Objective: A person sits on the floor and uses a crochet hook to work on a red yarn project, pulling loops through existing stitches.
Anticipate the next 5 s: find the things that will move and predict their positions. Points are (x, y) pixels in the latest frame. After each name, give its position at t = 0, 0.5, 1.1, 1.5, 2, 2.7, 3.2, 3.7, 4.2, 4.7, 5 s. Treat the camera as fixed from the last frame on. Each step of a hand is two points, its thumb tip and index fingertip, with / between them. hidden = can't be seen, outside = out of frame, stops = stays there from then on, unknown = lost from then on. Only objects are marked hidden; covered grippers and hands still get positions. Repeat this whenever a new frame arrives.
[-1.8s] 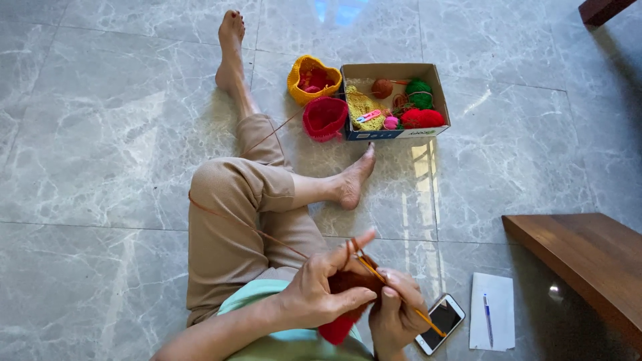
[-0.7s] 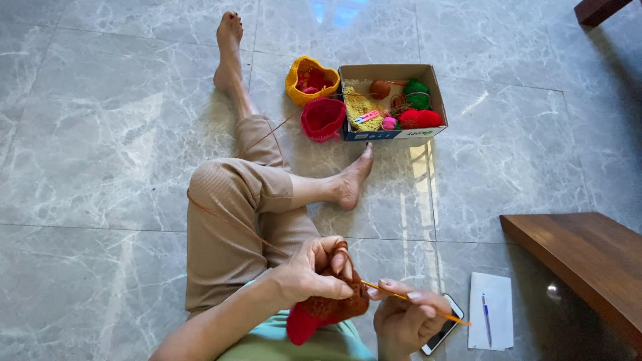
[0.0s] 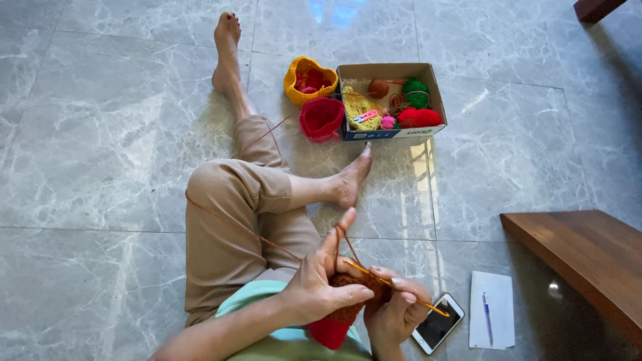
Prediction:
orange crochet hook: (397, 289) (400, 285) (410, 293) (402, 285) (383, 282) (407, 300) (409, 309) (417, 298) (402, 293) (403, 278) (409, 295)
left hand: (363, 295)/(353, 213) (360, 293)/(346, 212) (346, 291)/(358, 224) (358, 290)/(364, 234) (362, 286)/(349, 215) (357, 282)/(362, 223) (353, 282)/(359, 226) (354, 288)/(368, 246) (350, 291)/(359, 229) (351, 286)/(365, 244) (345, 284)/(360, 254)
right hand: (409, 298)/(398, 286) (422, 296)/(407, 283) (434, 302)/(417, 292) (427, 285)/(411, 281) (387, 292)/(386, 285) (423, 313)/(413, 297) (419, 325)/(415, 307) (443, 308)/(425, 298) (409, 300)/(401, 291) (432, 280)/(412, 276) (436, 309)/(418, 295)

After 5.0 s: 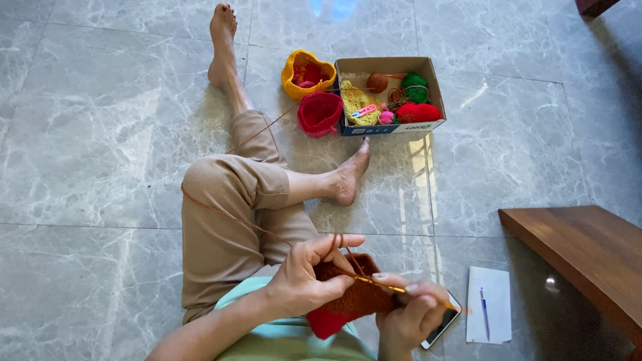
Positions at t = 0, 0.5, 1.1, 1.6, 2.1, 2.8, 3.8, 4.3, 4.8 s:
orange crochet hook: (407, 292) (388, 294) (385, 290) (416, 302) (403, 302) (415, 296) (400, 279) (412, 296) (370, 285)
red and brown crochet piece: (347, 299) (341, 297) (348, 294) (331, 296) (352, 306) (327, 296) (349, 304) (348, 299) (334, 295)
left hand: (343, 282)/(359, 252) (354, 283)/(363, 237) (363, 292)/(361, 218) (347, 279)/(361, 245) (366, 300)/(376, 232) (349, 281)/(365, 239) (354, 284)/(367, 242) (343, 281)/(361, 248) (350, 284)/(361, 238)
right hand: (434, 306)/(416, 292) (400, 315)/(392, 297) (389, 304)/(385, 291) (429, 317)/(420, 299) (408, 315)/(406, 301) (429, 311)/(418, 294) (425, 286)/(411, 276) (431, 307)/(414, 293) (376, 306)/(372, 297)

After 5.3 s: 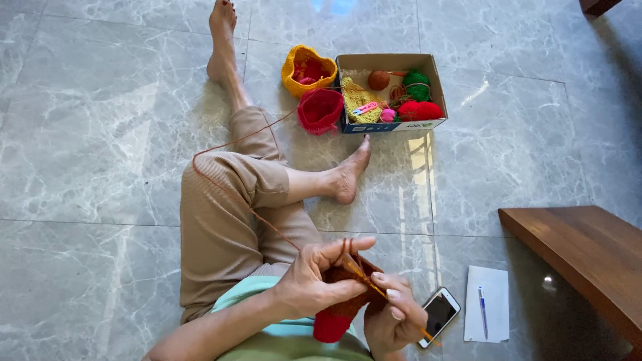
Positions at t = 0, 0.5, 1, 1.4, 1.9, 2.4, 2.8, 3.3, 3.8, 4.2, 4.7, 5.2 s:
orange crochet hook: (391, 301) (393, 296) (396, 296) (381, 285) (422, 295) (417, 287) (412, 280) (428, 287) (422, 291) (424, 293) (386, 298) (419, 311)
red and brown crochet piece: (345, 299) (338, 304) (349, 301) (340, 300) (323, 304) (365, 304) (358, 311) (356, 308) (352, 307) (352, 304) (353, 292) (334, 300)
left hand: (360, 290)/(376, 244) (358, 289)/(368, 228) (367, 299)/(381, 239) (364, 289)/(368, 224) (344, 296)/(360, 277) (349, 289)/(363, 217) (365, 296)/(369, 218) (356, 288)/(371, 267) (352, 286)/(371, 236) (352, 285)/(372, 240) (353, 282)/(363, 217) (349, 283)/(365, 230)
right hand: (396, 313)/(394, 299) (399, 311)/(396, 295) (399, 305)/(397, 291) (383, 304)/(383, 294) (445, 302)/(426, 291) (438, 288)/(423, 283) (439, 296)/(424, 282) (452, 296)/(431, 286) (444, 295)/(425, 286) (446, 298)/(425, 288) (383, 310)/(388, 304) (438, 332)/(425, 308)

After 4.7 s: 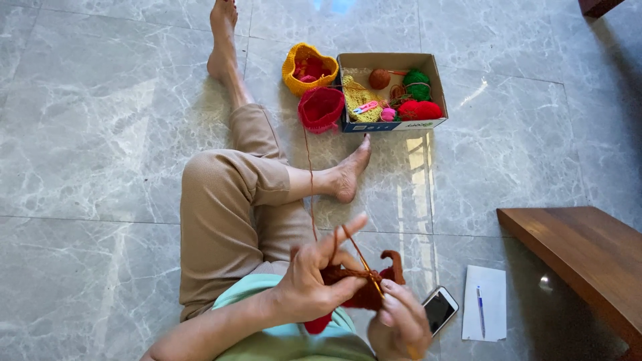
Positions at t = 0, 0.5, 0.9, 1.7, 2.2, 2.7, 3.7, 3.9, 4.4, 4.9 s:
orange crochet hook: (385, 298) (418, 312) (388, 295) (422, 300) (385, 277) (393, 276) (416, 291) (420, 291) (422, 288) (429, 300)
red and brown crochet piece: (353, 292) (334, 300) (339, 300) (328, 298) (334, 303) (334, 298) (321, 303) (326, 304) (327, 304) (332, 303)
left hand: (353, 282)/(364, 217) (349, 283)/(365, 230) (364, 290)/(366, 269) (356, 278)/(361, 279) (366, 278)/(365, 217) (360, 285)/(377, 239) (346, 288)/(376, 263) (352, 286)/(377, 242) (353, 287)/(376, 240) (352, 285)/(378, 246)
right hand: (383, 310)/(387, 305) (437, 332)/(424, 308) (386, 302)/(387, 295) (444, 316)/(429, 296) (387, 290)/(387, 281) (406, 289)/(397, 276) (436, 298)/(419, 288) (432, 296)/(419, 286) (441, 294)/(424, 284) (444, 311)/(429, 297)

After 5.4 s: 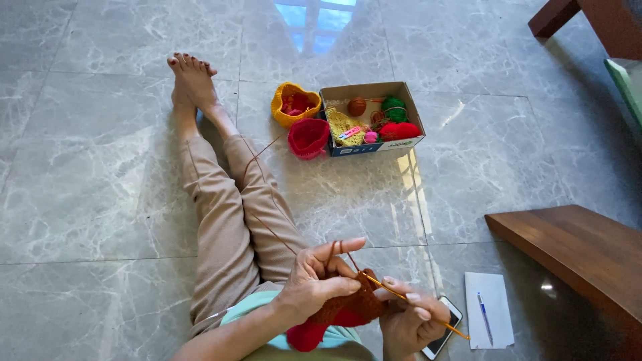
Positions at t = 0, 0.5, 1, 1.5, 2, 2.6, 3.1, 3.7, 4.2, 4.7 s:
orange crochet hook: (414, 304) (421, 295) (407, 275) (394, 301) (382, 267) (378, 265) (371, 269) (407, 287) (424, 312) (414, 301)
red and brown crochet piece: (337, 311) (340, 307) (337, 298) (335, 304) (339, 299) (336, 298) (343, 309) (351, 304) (347, 298) (333, 279)
left hand: (353, 288)/(362, 241) (348, 285)/(363, 264) (352, 283)/(361, 242) (346, 277)/(351, 238) (348, 286)/(361, 258) (349, 280)/(358, 263) (362, 288)/(367, 281) (367, 291)/(358, 294) (363, 290)/(362, 292) (361, 274)/(357, 278)
right hand: (423, 318)/(416, 301) (441, 301)/(423, 291) (428, 278)/(410, 272) (402, 319)/(396, 301) (401, 260)/(386, 266) (391, 262)/(382, 260) (385, 265)/(376, 263) (420, 284)/(411, 280) (427, 322)/(424, 305) (416, 302)/(419, 296)

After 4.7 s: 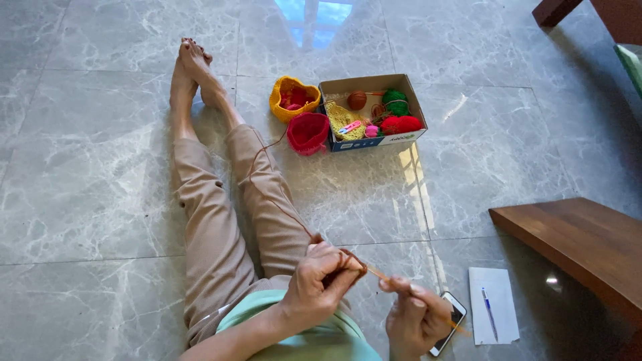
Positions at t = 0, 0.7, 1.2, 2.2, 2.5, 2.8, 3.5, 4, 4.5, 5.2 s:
orange crochet hook: (413, 298) (413, 306) (411, 308) (391, 309) (408, 311) (406, 314) (407, 307) stops
red and brown crochet piece: (331, 278) (340, 294) (339, 294) (336, 287) (339, 294) (340, 298) stops
left hand: (359, 272)/(356, 276) (352, 274)/(357, 274) (352, 272)/(356, 272) (348, 266)/(352, 266) (350, 270)/(354, 269) (352, 272)/(356, 268) stops
right hand: (415, 300)/(418, 294) (408, 301)/(414, 296) (405, 307)/(409, 298) (386, 314)/(389, 307) (405, 304)/(410, 302) (402, 310)/(405, 304) (404, 304)/(406, 298) (407, 305)/(409, 297) (410, 305)/(411, 295) (403, 303)/(408, 297)

